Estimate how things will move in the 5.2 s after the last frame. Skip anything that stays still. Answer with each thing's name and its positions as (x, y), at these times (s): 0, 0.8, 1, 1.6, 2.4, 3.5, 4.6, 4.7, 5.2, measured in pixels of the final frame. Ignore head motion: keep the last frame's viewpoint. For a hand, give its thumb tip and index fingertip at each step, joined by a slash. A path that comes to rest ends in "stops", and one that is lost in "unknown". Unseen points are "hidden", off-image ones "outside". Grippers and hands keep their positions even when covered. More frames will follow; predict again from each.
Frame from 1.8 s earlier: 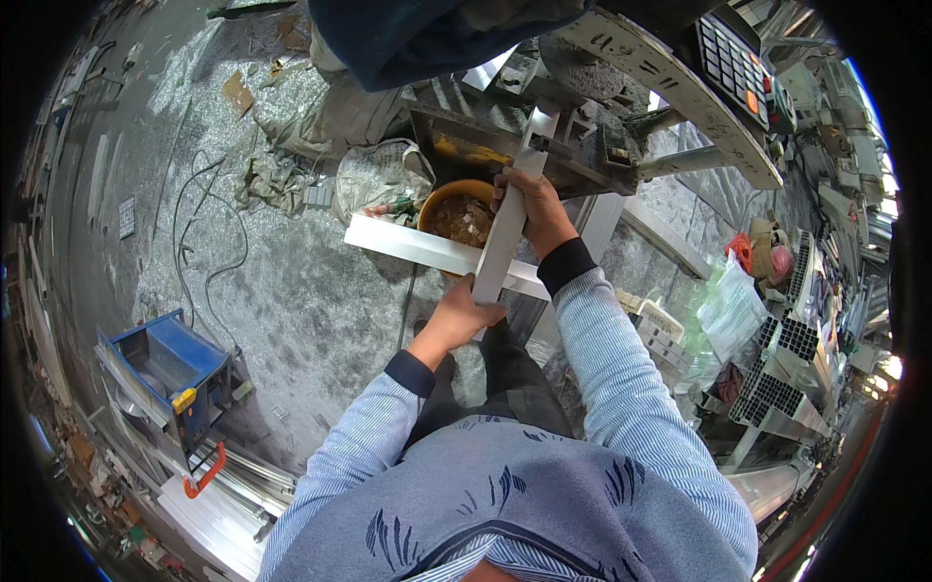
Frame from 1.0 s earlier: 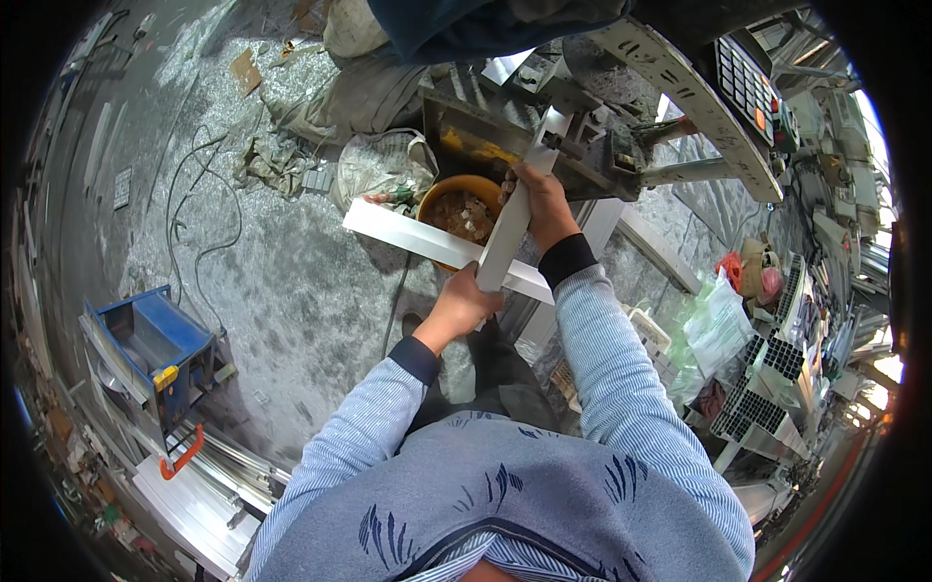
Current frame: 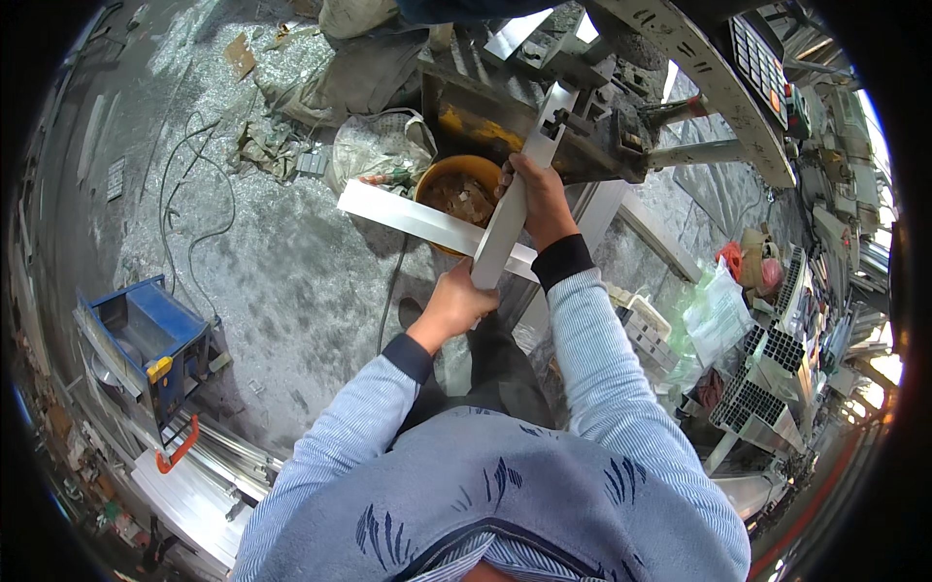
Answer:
aluminum square tube with punched holes: (530, 163) (518, 202) (510, 222) (515, 206) (513, 198) stops
left hand: (494, 293)/(481, 278) (472, 338)/(466, 315) (455, 375)/(444, 356) (474, 348)/(459, 334) (466, 346)/(456, 329) (475, 342)/(460, 329) stops
right hand: (514, 154)/(509, 165) (491, 201)/(492, 208) (475, 245)/(475, 245) (491, 208)/(490, 208) (618, 170)/(637, 143) (532, 137)/(533, 133) (519, 135)/(524, 136) stops

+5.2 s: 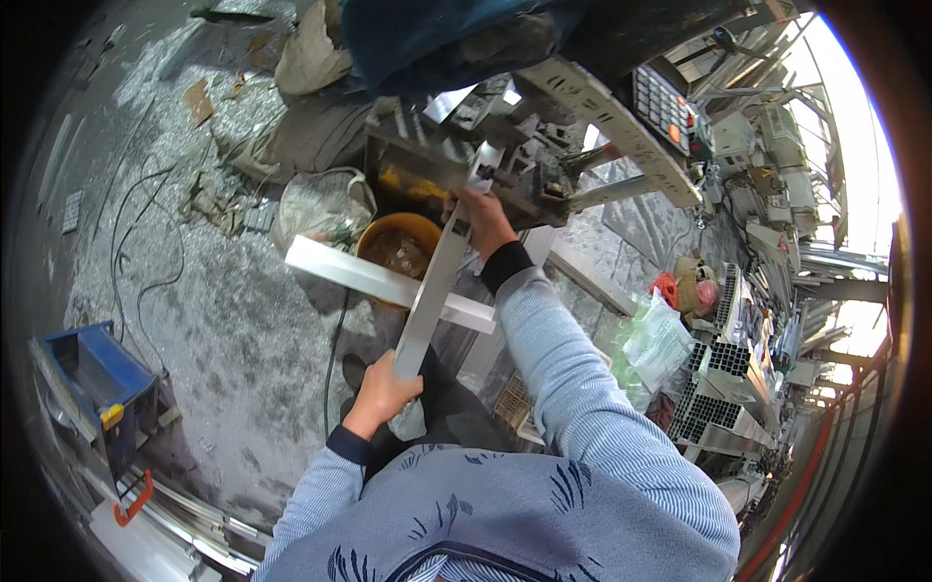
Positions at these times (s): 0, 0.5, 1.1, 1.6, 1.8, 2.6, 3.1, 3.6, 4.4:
aluminum square tube with punched holes: (451, 247) (373, 306) (362, 360) (419, 305) (433, 306) (429, 271) (431, 274) (444, 247) (457, 212)
left hand: (416, 382)/(403, 374) (339, 470)/(324, 456) (249, 438)/(236, 406) (353, 433)/(336, 420) (371, 435)/(354, 418) (386, 419)/(369, 413) (380, 439)/(362, 429) (406, 379)/(386, 370) (436, 314)/(413, 299)
right hand: (457, 188)/(454, 190) (346, 327)/(352, 315) (332, 377)/(316, 369) (456, 270)/(471, 254) (454, 259)/(461, 237) (453, 218)/(464, 193) (454, 215)/(459, 198) (450, 239)/(483, 210) (542, 212)/(550, 196)

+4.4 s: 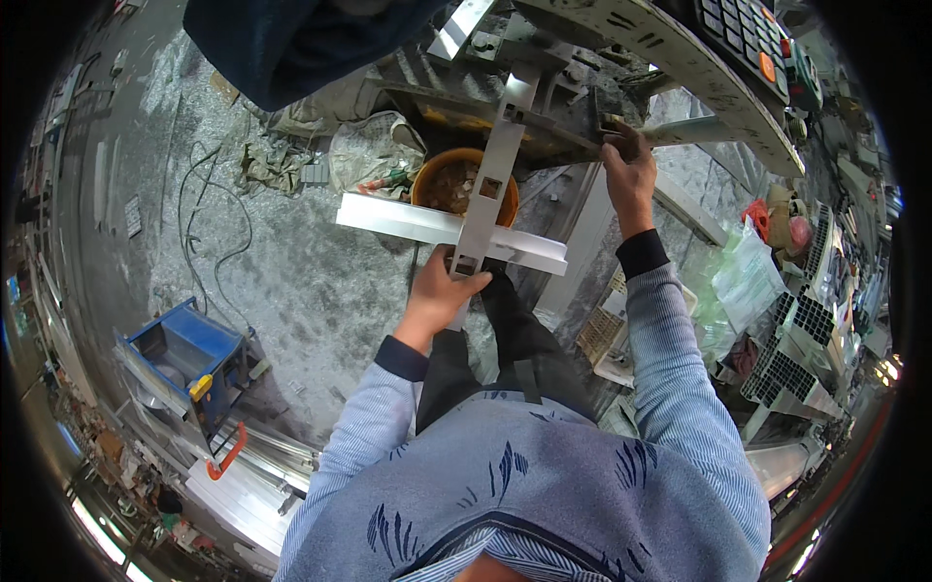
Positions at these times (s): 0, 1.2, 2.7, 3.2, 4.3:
aluminum square tube with punched holes: (501, 156) (506, 156) (506, 156) (506, 160) (494, 208)
left hand: (484, 276)/(462, 257) (476, 284)/(474, 282) (498, 274)/(489, 256) (498, 275)/(487, 260) (466, 352)/(454, 336)
right hand: (606, 146)/(614, 125) (541, 171)/(562, 133) (491, 131)/(494, 136) (496, 131)/(492, 142) (464, 223)/(463, 221)

